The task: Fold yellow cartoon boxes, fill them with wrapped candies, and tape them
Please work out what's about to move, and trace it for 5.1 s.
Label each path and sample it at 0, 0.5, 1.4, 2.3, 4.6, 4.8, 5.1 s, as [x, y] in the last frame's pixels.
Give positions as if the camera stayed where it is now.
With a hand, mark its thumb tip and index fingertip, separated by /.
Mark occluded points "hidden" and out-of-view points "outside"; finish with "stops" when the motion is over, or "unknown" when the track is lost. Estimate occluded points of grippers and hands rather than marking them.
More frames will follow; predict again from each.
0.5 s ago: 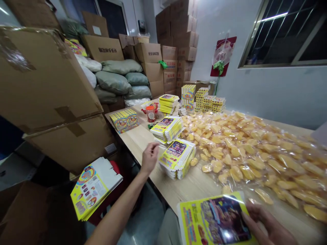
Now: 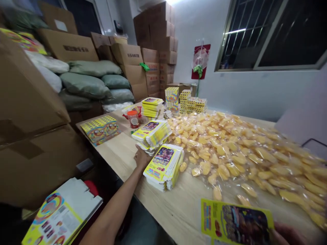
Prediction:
yellow cartoon box: [228, 239] outside outside outside outside outside outside

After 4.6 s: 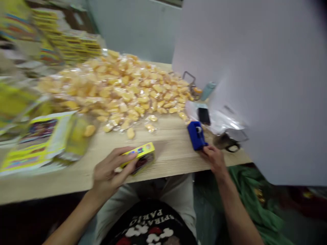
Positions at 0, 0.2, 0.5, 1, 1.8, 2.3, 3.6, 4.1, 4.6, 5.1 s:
yellow cartoon box: [139, 158] [135, 161] [139, 161] [136, 171] [136, 166] [124, 173] hidden hidden hidden [133, 196]
wrapped yellow candy: [150, 127] [150, 127] [150, 127] [150, 127] [150, 127] [150, 127] hidden hidden hidden [133, 157]
left hand: [134, 163]/[138, 156] [133, 163]/[135, 156] [137, 168]/[125, 154] [134, 176]/[128, 166] [133, 171]/[135, 166] [119, 169]/[115, 153] unknown

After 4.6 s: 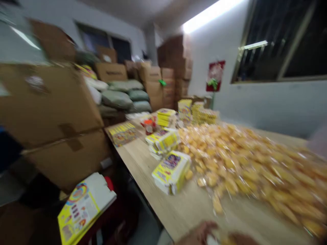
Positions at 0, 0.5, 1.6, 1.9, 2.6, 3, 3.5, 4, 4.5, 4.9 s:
wrapped yellow candy: hidden hidden hidden [227, 214] [241, 223] [223, 194] [237, 228] hidden hidden hidden
wrapped yellow candy: hidden hidden hidden [253, 207] [257, 219] hidden hidden hidden hidden hidden
wrapped yellow candy: hidden hidden hidden hidden hidden hidden [297, 236] [284, 234] [264, 240] [263, 229]
left hand: [216, 241]/[221, 226] outside/[227, 233] outside outside/[230, 240] [241, 238]/[245, 220] [226, 193]/[228, 196] outside/[240, 242] [224, 214]/[221, 219] [245, 220]/[242, 219] [258, 228]/[250, 215]
right hand: [217, 221]/[212, 204] outside [227, 211]/[220, 200] [251, 209]/[251, 216] [251, 219]/[254, 219] [279, 218]/[285, 204] [248, 238]/[240, 224] [290, 236]/outside [272, 224]/[272, 229] [272, 234]/[280, 244]

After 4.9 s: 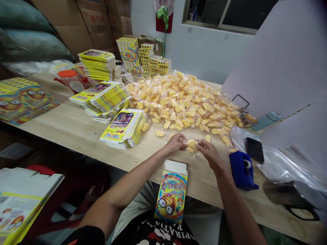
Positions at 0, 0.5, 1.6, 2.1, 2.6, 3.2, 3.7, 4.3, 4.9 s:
yellow cartoon box: [172, 195] [172, 195] [174, 196] [174, 195] [174, 197] [173, 155] [172, 155] [173, 160] [173, 168]
wrapped yellow candy: [192, 145] [176, 154] [177, 166] [179, 169] [177, 163] [174, 154] [173, 154] [173, 157] hidden
left hand: [189, 146]/[186, 141] [167, 165]/[168, 158] [168, 157]/[176, 167] [178, 163]/[175, 170] [177, 172]/[176, 169] [164, 149]/[167, 146] [164, 151]/[166, 147] [164, 157]/[165, 153] [167, 167]/[172, 159]
right hand: [196, 145]/[198, 148] [183, 154]/[182, 155] [184, 166]/[182, 166] [188, 168]/[184, 168] [188, 175]/[189, 184] [187, 163]/[180, 151] [187, 160]/[179, 149] [190, 160]/[187, 153] [190, 165]/[185, 159]

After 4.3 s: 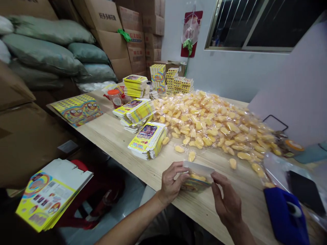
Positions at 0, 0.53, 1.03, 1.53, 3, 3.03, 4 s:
yellow cartoon box: [196, 180] [197, 188] [199, 186] [199, 191] [192, 218] [194, 213] [222, 184]
left hand: [186, 174]/[188, 170] [191, 186]/[195, 178] [197, 192]/[198, 177] [194, 186]/[200, 181] [204, 202]/[211, 200] [207, 198]/[216, 197] [224, 187]/[234, 188]
right hand: [214, 184]/[212, 175] [215, 189]/[208, 181] unknown

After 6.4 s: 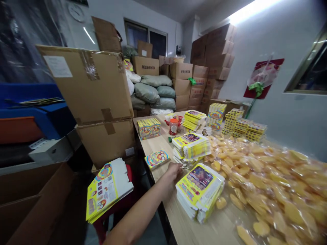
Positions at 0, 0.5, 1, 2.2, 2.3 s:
yellow cartoon box: [157, 159] [157, 159] [165, 156] [183, 167] [183, 167]
yellow cartoon box: [200, 183] [200, 183] [200, 183] outside outside

